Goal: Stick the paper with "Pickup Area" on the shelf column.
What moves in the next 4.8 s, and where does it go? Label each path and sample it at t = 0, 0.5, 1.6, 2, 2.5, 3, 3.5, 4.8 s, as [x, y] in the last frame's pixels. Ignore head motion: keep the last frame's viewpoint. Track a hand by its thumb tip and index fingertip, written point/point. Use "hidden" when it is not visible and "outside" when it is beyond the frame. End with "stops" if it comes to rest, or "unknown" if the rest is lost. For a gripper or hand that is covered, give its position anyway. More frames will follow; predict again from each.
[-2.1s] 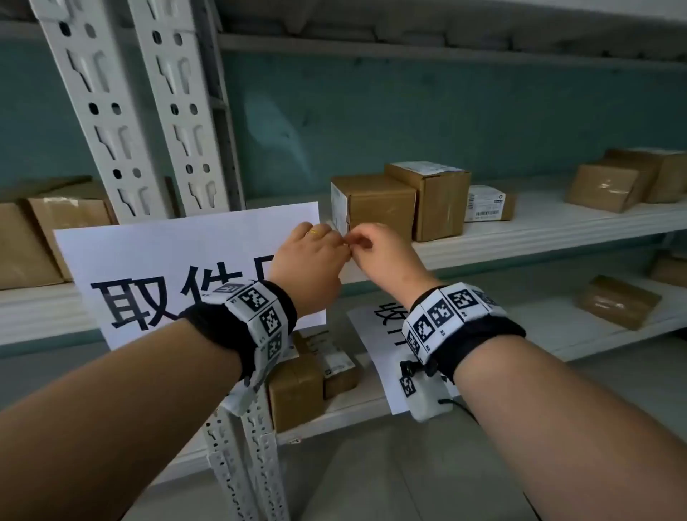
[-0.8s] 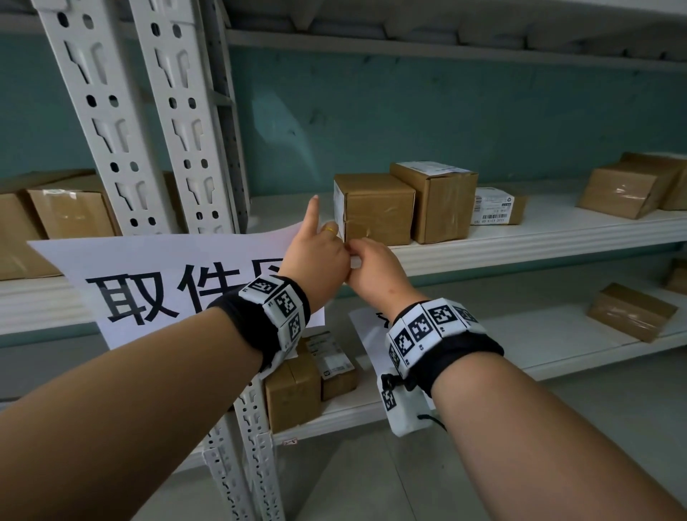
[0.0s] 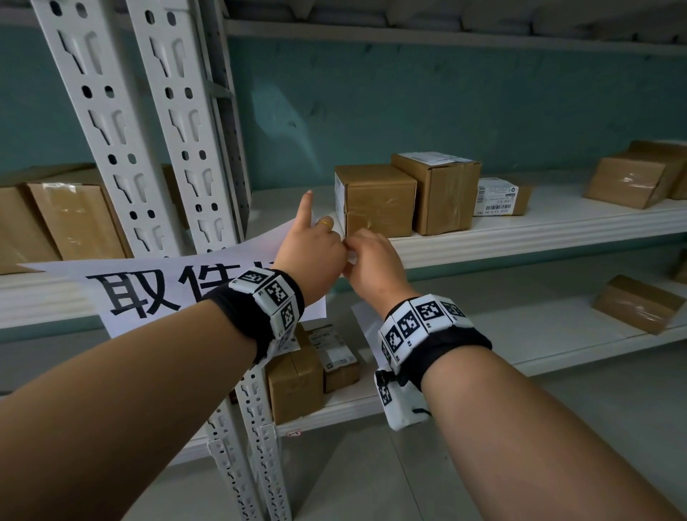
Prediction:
white paper sign reading 取件区 (Pickup Area): [198, 281] [197, 281] [194, 285] [189, 288] [192, 295] stops
left hand: [328, 253]/[324, 263] [325, 250]/[321, 262] [328, 252]/[331, 259] [328, 255]/[328, 264] [331, 261]/[334, 268] [333, 263]/[341, 262] [334, 265]/[339, 270] [333, 274]/[336, 285]
right hand: [346, 256]/[343, 257] [347, 251]/[343, 256] [343, 255]/[340, 256] [343, 258]/[342, 259] [343, 262]/[340, 254] [344, 263]/[341, 251] [349, 262]/[341, 249] [352, 279]/[353, 289]

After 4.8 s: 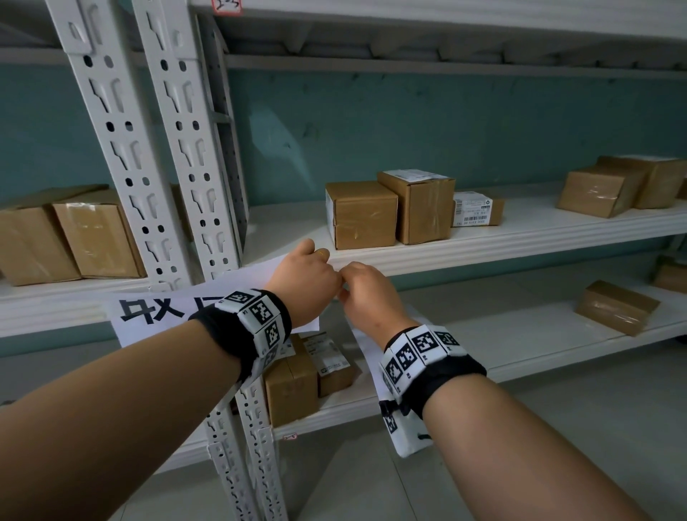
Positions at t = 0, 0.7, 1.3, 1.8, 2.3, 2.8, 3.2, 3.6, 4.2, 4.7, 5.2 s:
white paper sign reading 取件区 (Pickup Area): [195, 301] [182, 298] [209, 306] [206, 309] [184, 308] [147, 342] [129, 347] [130, 336] [125, 338] [106, 341] [101, 344]
left hand: [323, 279]/[326, 290] [291, 302]/[316, 280] [214, 268]/[212, 208] [199, 269]/[198, 279] [113, 265]/[128, 262] [99, 286]/[108, 289] [58, 310]/[77, 280] [50, 306]/[76, 288] [62, 298]/[70, 295] [57, 301]/[67, 296] [45, 302]/[56, 306]
right hand: [340, 285]/[342, 293] [340, 282]/[336, 279] [341, 285]/[331, 289] [240, 246]/[242, 225] [223, 274]/[229, 278] [124, 286]/[125, 287] [71, 325]/[113, 323] [99, 284]/[118, 293] [94, 288]/[97, 291] [70, 290]/[86, 292] [74, 286]/[77, 288]

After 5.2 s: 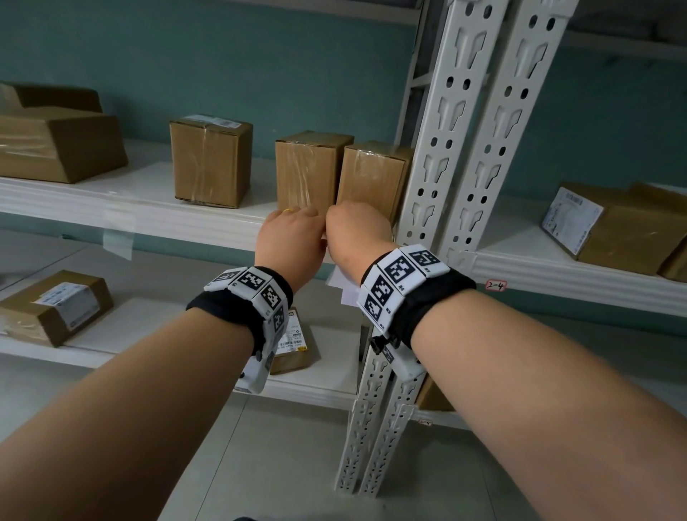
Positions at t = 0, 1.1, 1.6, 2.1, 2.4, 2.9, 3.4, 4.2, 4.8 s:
white paper sign reading 取件区 (Pickup Area): [343, 286] [345, 291] [343, 290] [340, 291] [341, 292] [343, 294] [342, 295] [347, 308] [348, 342]
left hand: [314, 234]/[317, 240] [305, 241]/[312, 246] [302, 249]/[309, 248] [311, 243]/[312, 245] [303, 252]/[312, 248] [302, 261]/[310, 257] [310, 249]/[312, 248] [315, 250]/[321, 245] [312, 252]/[318, 246]
right hand: [341, 227]/[335, 229] [342, 227]/[334, 230] [343, 226]/[332, 227] [335, 229]/[331, 228] [340, 228]/[329, 229] [343, 234]/[329, 236] [344, 237]/[330, 239] [342, 251]/[330, 250] [332, 255]/[327, 253]

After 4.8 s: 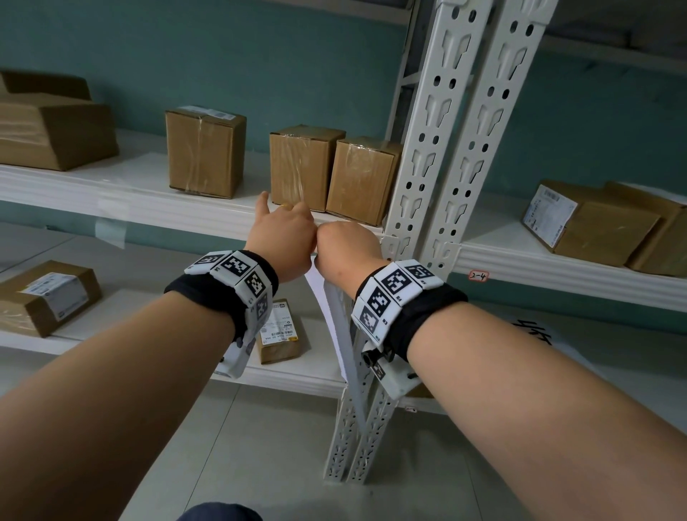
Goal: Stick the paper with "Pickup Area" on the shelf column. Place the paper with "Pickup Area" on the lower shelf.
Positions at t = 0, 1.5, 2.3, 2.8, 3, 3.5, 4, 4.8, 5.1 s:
white paper sign reading 取件区 (Pickup Area): [339, 328] [403, 395] [488, 483] [470, 467] [472, 449] [468, 422] [456, 411] [394, 432] [352, 447]
left hand: [305, 242]/[311, 236] [426, 276]/[431, 254] [442, 279]/[470, 253] [443, 287]/[475, 214] [426, 299]/[422, 226] [415, 324]/[371, 245] [427, 298]/[417, 297] [326, 335]/[328, 343] [275, 380]/[278, 376]
right hand: [325, 244]/[319, 243] [453, 274]/[439, 262] [494, 278]/[478, 268] [511, 282]/[495, 277] [512, 273]/[497, 271] [542, 284]/[557, 282] [612, 248]/[586, 254] [468, 383]/[459, 371] [400, 382]/[402, 377]

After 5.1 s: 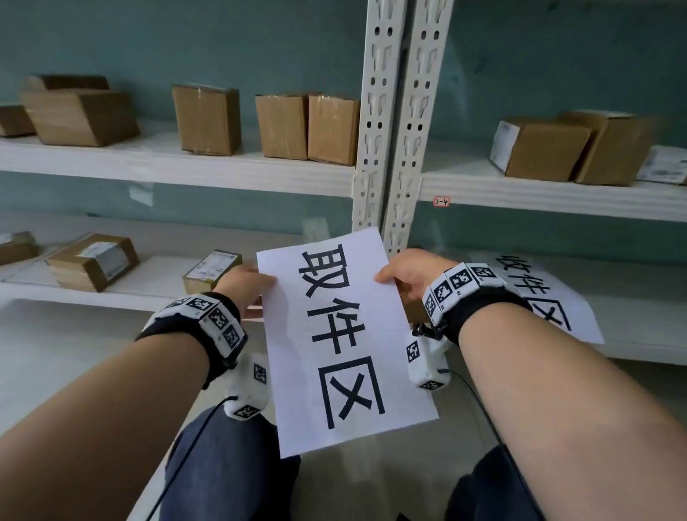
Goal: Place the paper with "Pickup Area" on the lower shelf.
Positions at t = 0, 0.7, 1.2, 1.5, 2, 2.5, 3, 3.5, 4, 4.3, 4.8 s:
white paper sign reading 取件区 (Pickup Area): [337, 331] [296, 313] [290, 293] [288, 292] [287, 289] [282, 294] [283, 292] [285, 290] [284, 282] [293, 282] [293, 282]
left hand: [274, 283]/[276, 281] [247, 293]/[245, 293] [251, 265]/[251, 270] [252, 264]/[248, 269] [253, 279]/[246, 284] [248, 285]/[234, 283] [247, 287]/[235, 284] [248, 280]/[235, 278] [251, 258]/[241, 253] [273, 240]/[261, 233] [352, 228]/[343, 217]
right hand: [372, 281]/[377, 281] [322, 264]/[334, 272] [320, 289]/[322, 291] [320, 300]/[318, 303] [318, 294]/[320, 298] [309, 296]/[312, 298] [313, 293]/[314, 294] [314, 280]/[321, 292] [315, 256]/[331, 261] [324, 246]/[340, 254] [397, 234]/[405, 242]

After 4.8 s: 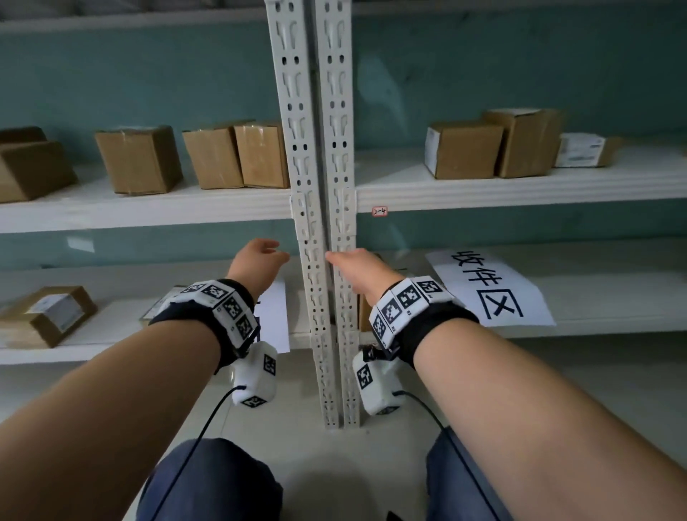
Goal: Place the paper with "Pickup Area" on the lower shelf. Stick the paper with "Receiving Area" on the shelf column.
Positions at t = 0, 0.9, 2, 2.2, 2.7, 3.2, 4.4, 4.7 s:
white paper sign reading 收件区 (Receiving Area): [488, 284] [488, 284] [472, 297] [474, 288] [481, 279] [430, 282] [402, 279] [396, 277]
left hand: [284, 251]/[277, 241] [433, 268]/[430, 268] [442, 281]/[438, 278] [441, 270]/[438, 271] [428, 265]/[424, 267] [357, 268]/[354, 271] [314, 249]/[317, 248] [319, 242]/[322, 248]
right hand: [325, 251]/[341, 256] [506, 262]/[509, 273] [528, 282]/[531, 281] [536, 273]/[538, 269] [558, 248]/[562, 251] [511, 267]/[501, 262] [498, 259]/[478, 247] [485, 258]/[467, 246]

